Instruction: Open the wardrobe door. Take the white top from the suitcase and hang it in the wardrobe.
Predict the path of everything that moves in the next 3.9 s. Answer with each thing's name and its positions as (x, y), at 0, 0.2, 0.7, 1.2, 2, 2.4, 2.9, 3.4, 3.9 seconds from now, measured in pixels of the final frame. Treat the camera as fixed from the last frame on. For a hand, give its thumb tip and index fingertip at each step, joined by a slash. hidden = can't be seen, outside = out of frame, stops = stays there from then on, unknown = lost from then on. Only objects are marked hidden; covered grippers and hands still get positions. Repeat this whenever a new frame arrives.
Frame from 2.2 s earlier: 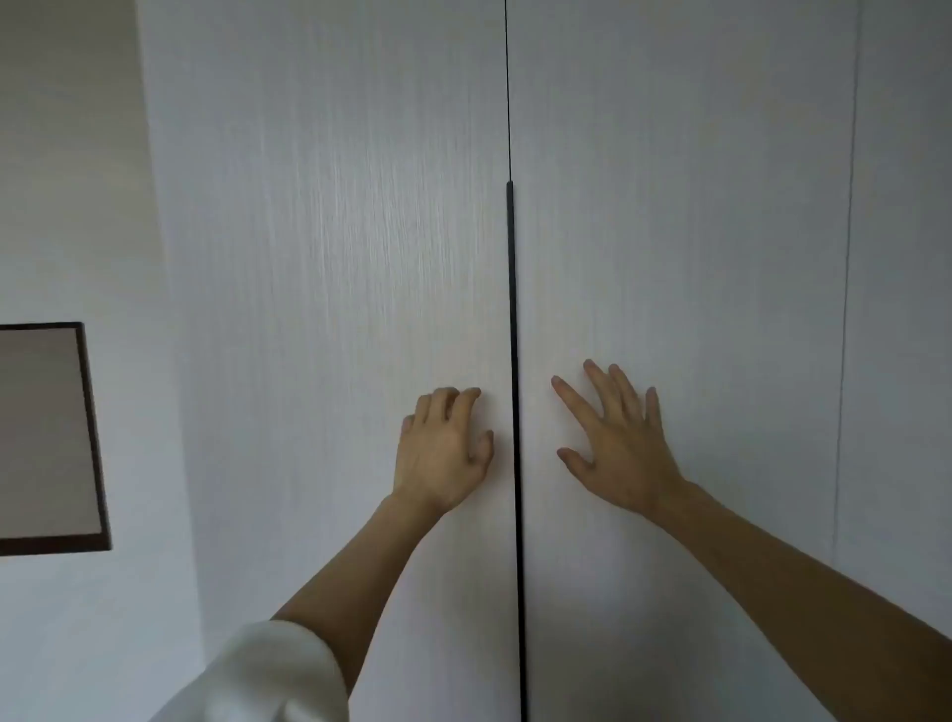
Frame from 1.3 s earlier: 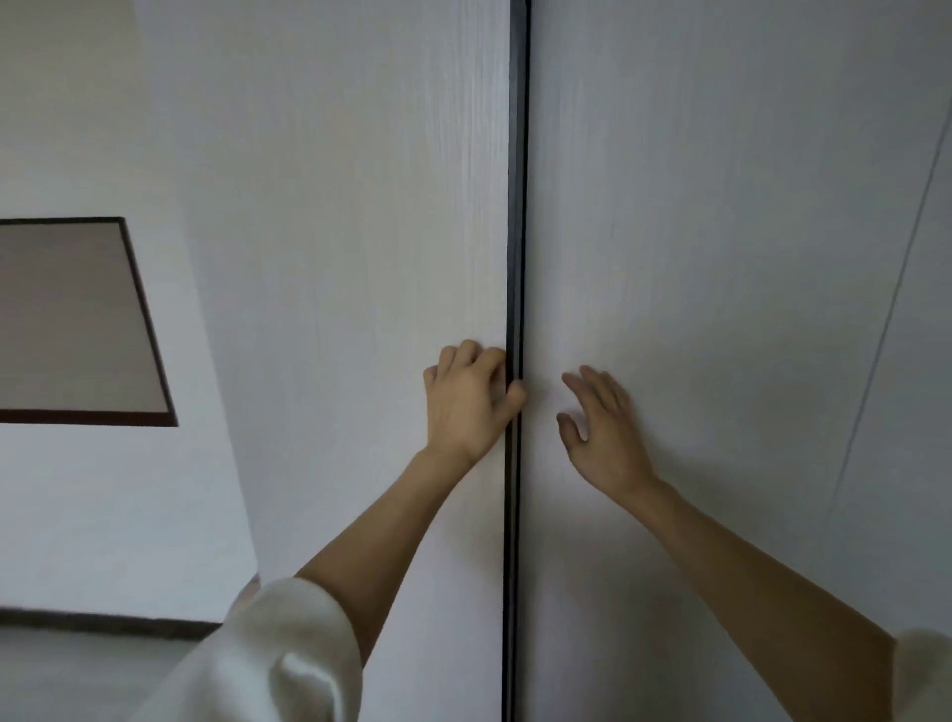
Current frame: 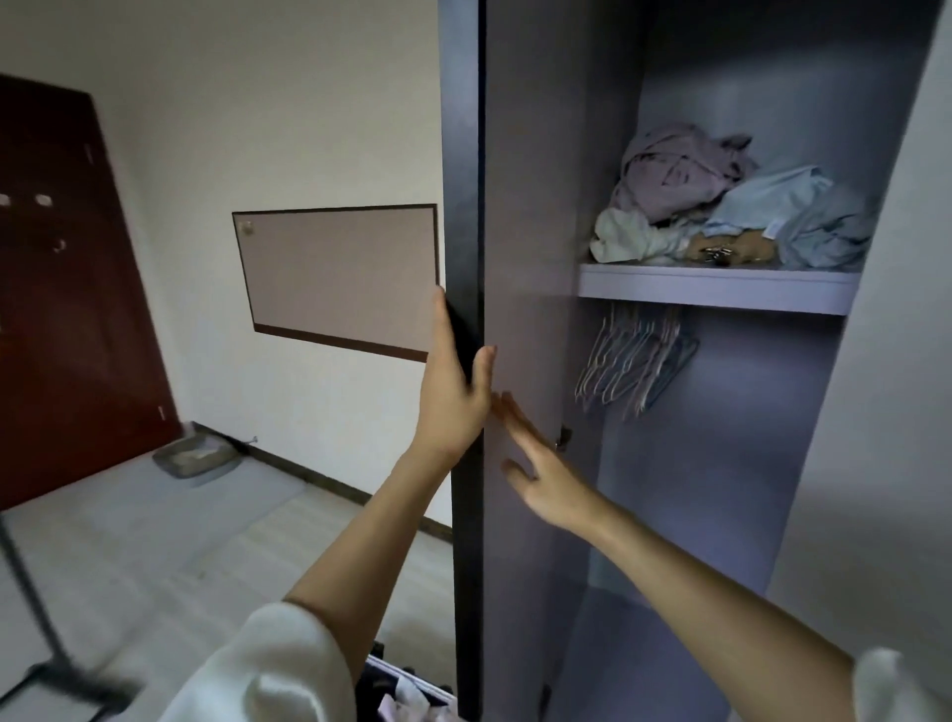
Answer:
wardrobe door with black edge handle: (513, 387) (517, 383) (498, 360) stops
plain white wardrobe door: (885, 432) (885, 432) (885, 432) outside outside outside outside stops
left hand: (492, 345)/(447, 288) (506, 366)/(496, 301) (784, 388)/(765, 350) (893, 357)/(822, 326) outside unknown
right hand: (498, 459)/(490, 393) (567, 454)/(542, 421) (891, 439)/(854, 414) outside outside outside outside (828, 718)/(792, 692) outside

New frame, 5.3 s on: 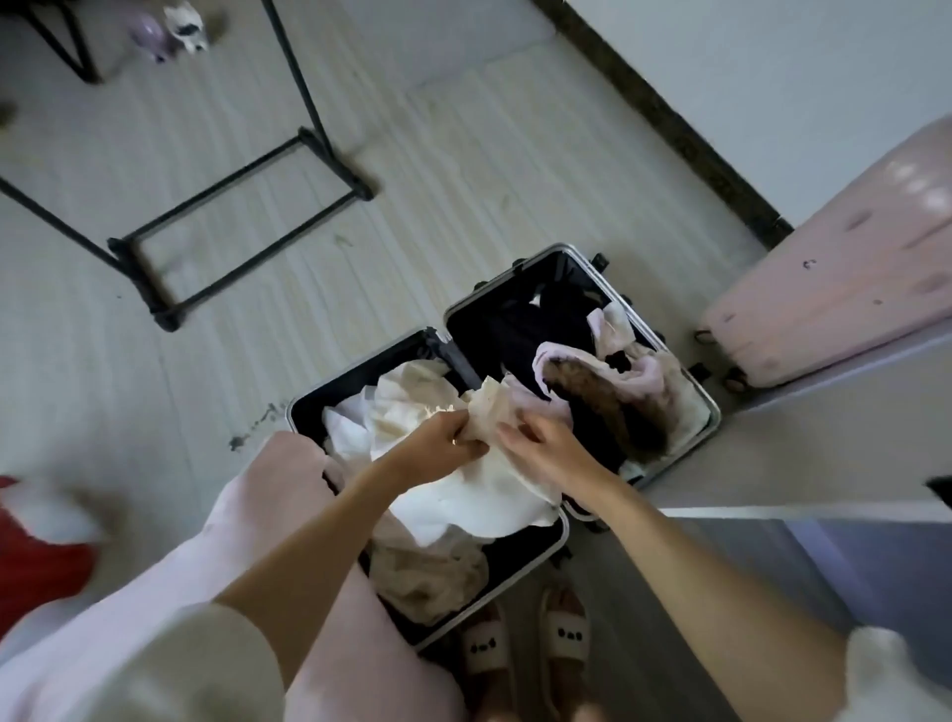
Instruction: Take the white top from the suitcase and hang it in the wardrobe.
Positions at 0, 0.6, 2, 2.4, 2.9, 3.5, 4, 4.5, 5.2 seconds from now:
white long-sleeved top: (469, 476) outside hidden hidden hidden outside outside hidden hidden
left hand: (481, 446)/(470, 448) outside unknown
right hand: (487, 425)/(491, 437) outside unknown

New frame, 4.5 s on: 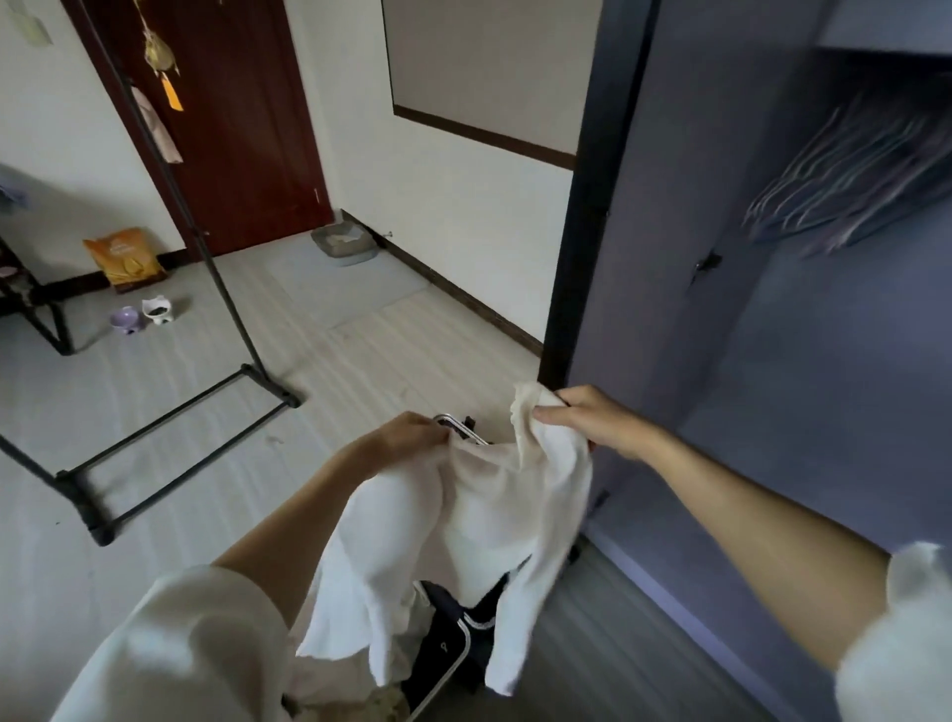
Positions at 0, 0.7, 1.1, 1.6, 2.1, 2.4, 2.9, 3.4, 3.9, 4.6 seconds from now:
white long-sleeved top: (454, 521) (872, 411) (890, 327) (780, 280) (772, 302) (804, 354) (883, 433) (828, 444) (847, 389) (910, 407)
blue wire hanger: hidden hidden hidden (940, 172) outside outside outside outside outside outside
left hand: (453, 435)/(451, 448) (820, 328)/(768, 329) (895, 187)/(861, 191) (820, 218)/(810, 208) (814, 249)/(811, 237) (846, 267)/(839, 276) (879, 327)/(882, 319) (872, 333)/(860, 332) (901, 212)/(920, 221) (837, 183)/(832, 187)
right hand: (531, 412)/(546, 427) outside outside (893, 214)/(882, 208) (928, 218)/(920, 211) (947, 337)/outside outside outside outside outside

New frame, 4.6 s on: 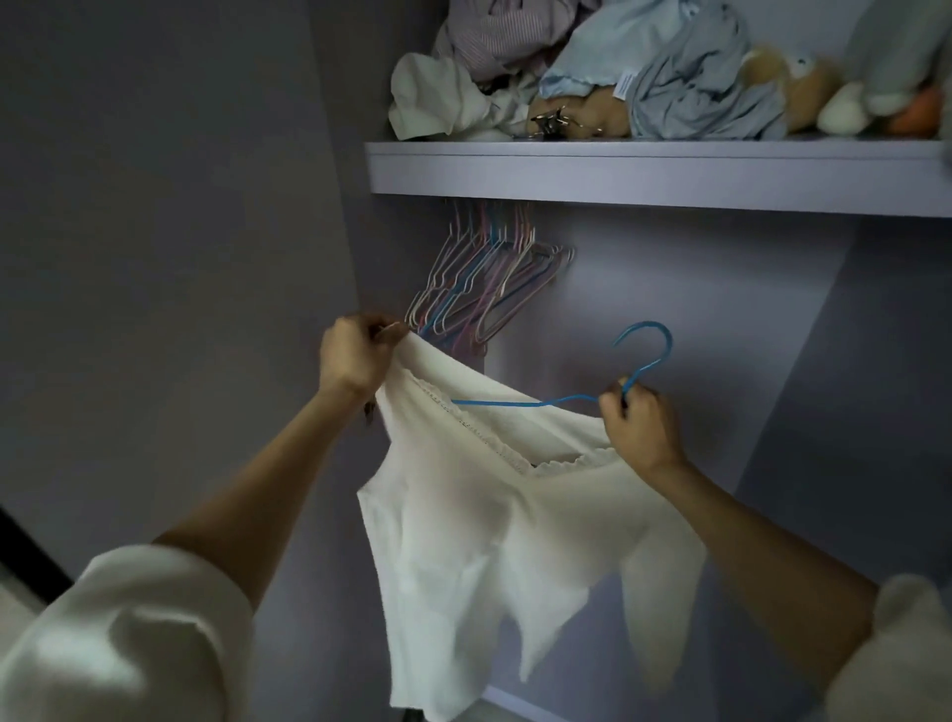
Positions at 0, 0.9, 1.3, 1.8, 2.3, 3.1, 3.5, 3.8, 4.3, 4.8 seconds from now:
white long-sleeved top: (521, 521) (562, 525) (569, 571) (531, 518) (665, 514) (837, 434) (864, 417) (852, 432) (851, 435) (851, 423)
blue wire hanger: (588, 417) (601, 415) (615, 422) (579, 394) (689, 372) (906, 298) (936, 275) (926, 290) (909, 304) (917, 293)
left hand: (395, 322)/(399, 323) (458, 378)/(447, 391) (509, 419)/(501, 400) (455, 363)/(458, 358) (587, 358)/(574, 310) (777, 249)/(796, 172) (745, 265)/(784, 176) (756, 260)/(791, 174) (761, 263)/(789, 175) (680, 370)/(694, 306)
right hand: (613, 389)/(618, 405) (621, 375)/(637, 394) (635, 365)/(649, 391) (682, 443)/(685, 445) (801, 427)/(804, 432) (937, 353)/(943, 356) (937, 339)/(939, 355) (943, 326)/(949, 349) (933, 350)/(933, 361) (810, 444)/(805, 419)

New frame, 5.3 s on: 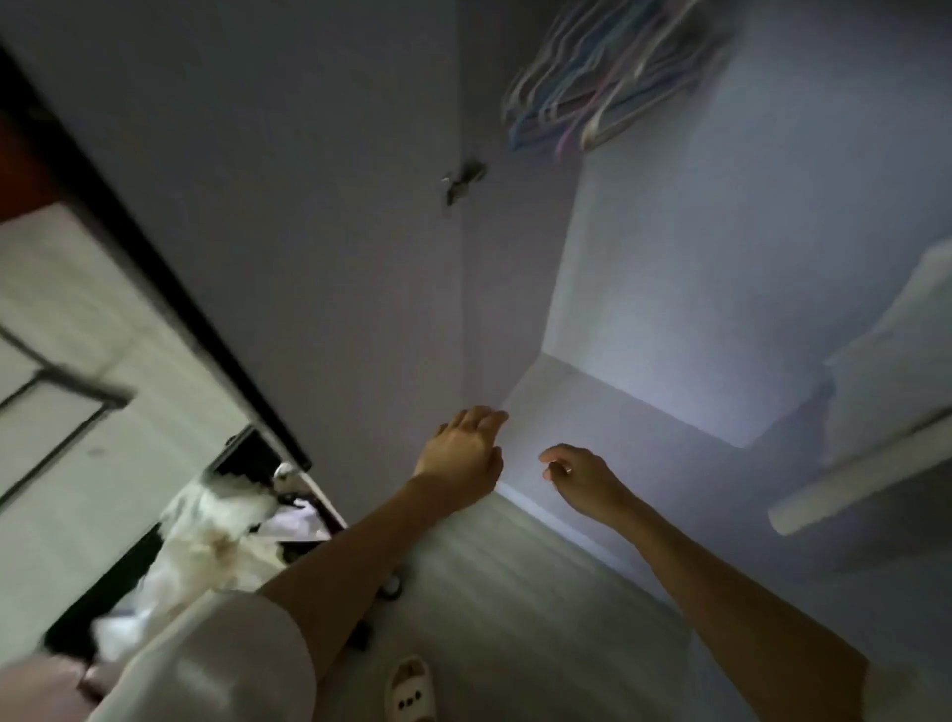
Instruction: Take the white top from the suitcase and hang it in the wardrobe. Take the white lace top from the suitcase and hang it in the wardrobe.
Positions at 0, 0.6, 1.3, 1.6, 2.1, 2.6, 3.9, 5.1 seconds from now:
white lace top: (220, 521) (220, 521) (211, 520) (207, 515) (107, 461) (274, 571) (638, 236) (629, 290)
left hand: (496, 443)/(503, 404) (126, 568)/(136, 547) (187, 566)/(189, 570) (136, 511)/(132, 522) outside (129, 476)/(127, 497) (714, 34)/outside (646, 164)/(634, 164)
right hand: (556, 464)/(541, 458) (222, 551)/(221, 559) (274, 561)/(271, 564) (236, 535)/(237, 525) (36, 464)/(68, 410) (220, 508)/(206, 497) (707, 194)/(735, 135) (701, 59)/(711, 61)

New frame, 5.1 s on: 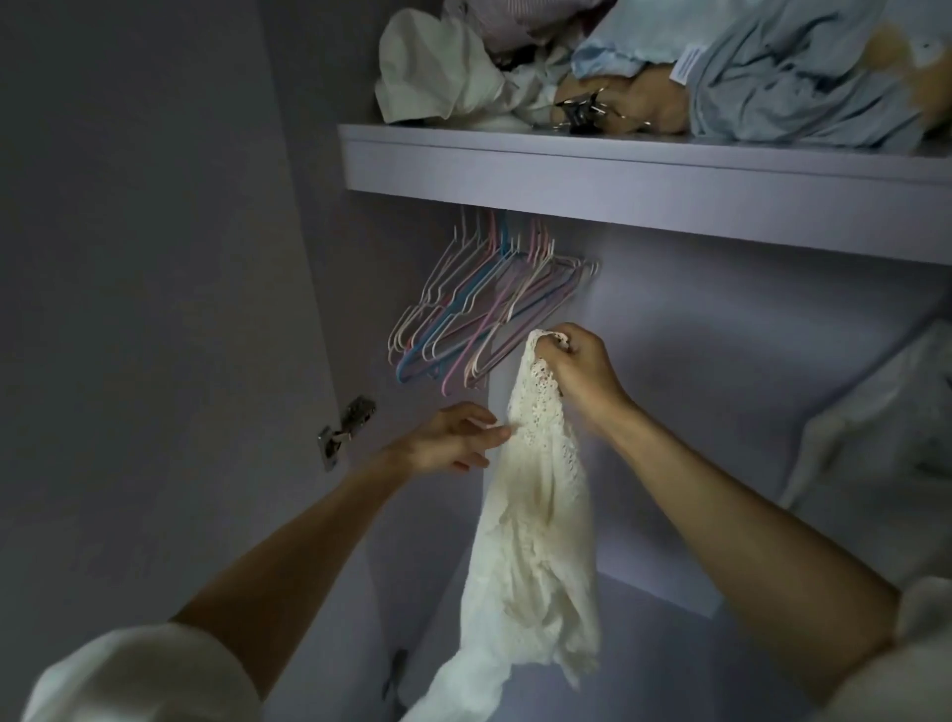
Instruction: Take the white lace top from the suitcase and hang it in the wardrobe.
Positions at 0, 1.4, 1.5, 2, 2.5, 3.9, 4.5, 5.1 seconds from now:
white lace top: (533, 521) (416, 550) (429, 557) (533, 633) (568, 619) (450, 577) (512, 548) (653, 607)
white wire hanger: hidden (575, 327) (584, 338) (612, 407) (590, 399) (521, 482) (592, 448) (591, 427)
left hand: (509, 431)/(501, 426) (438, 410)/(439, 428) (455, 411)/(456, 429) (567, 481)/(586, 486) (566, 445)/(581, 455) (433, 458)/(440, 417) (388, 441)/(385, 436) (502, 526)/(500, 526)
right hand: (538, 343)/(545, 351) (547, 384)/(539, 377) (556, 428)/(548, 423) (596, 585)/(602, 594) (610, 474)/(606, 464) (555, 421)/(545, 451) (628, 382)/(621, 403) (640, 374)/(634, 391)

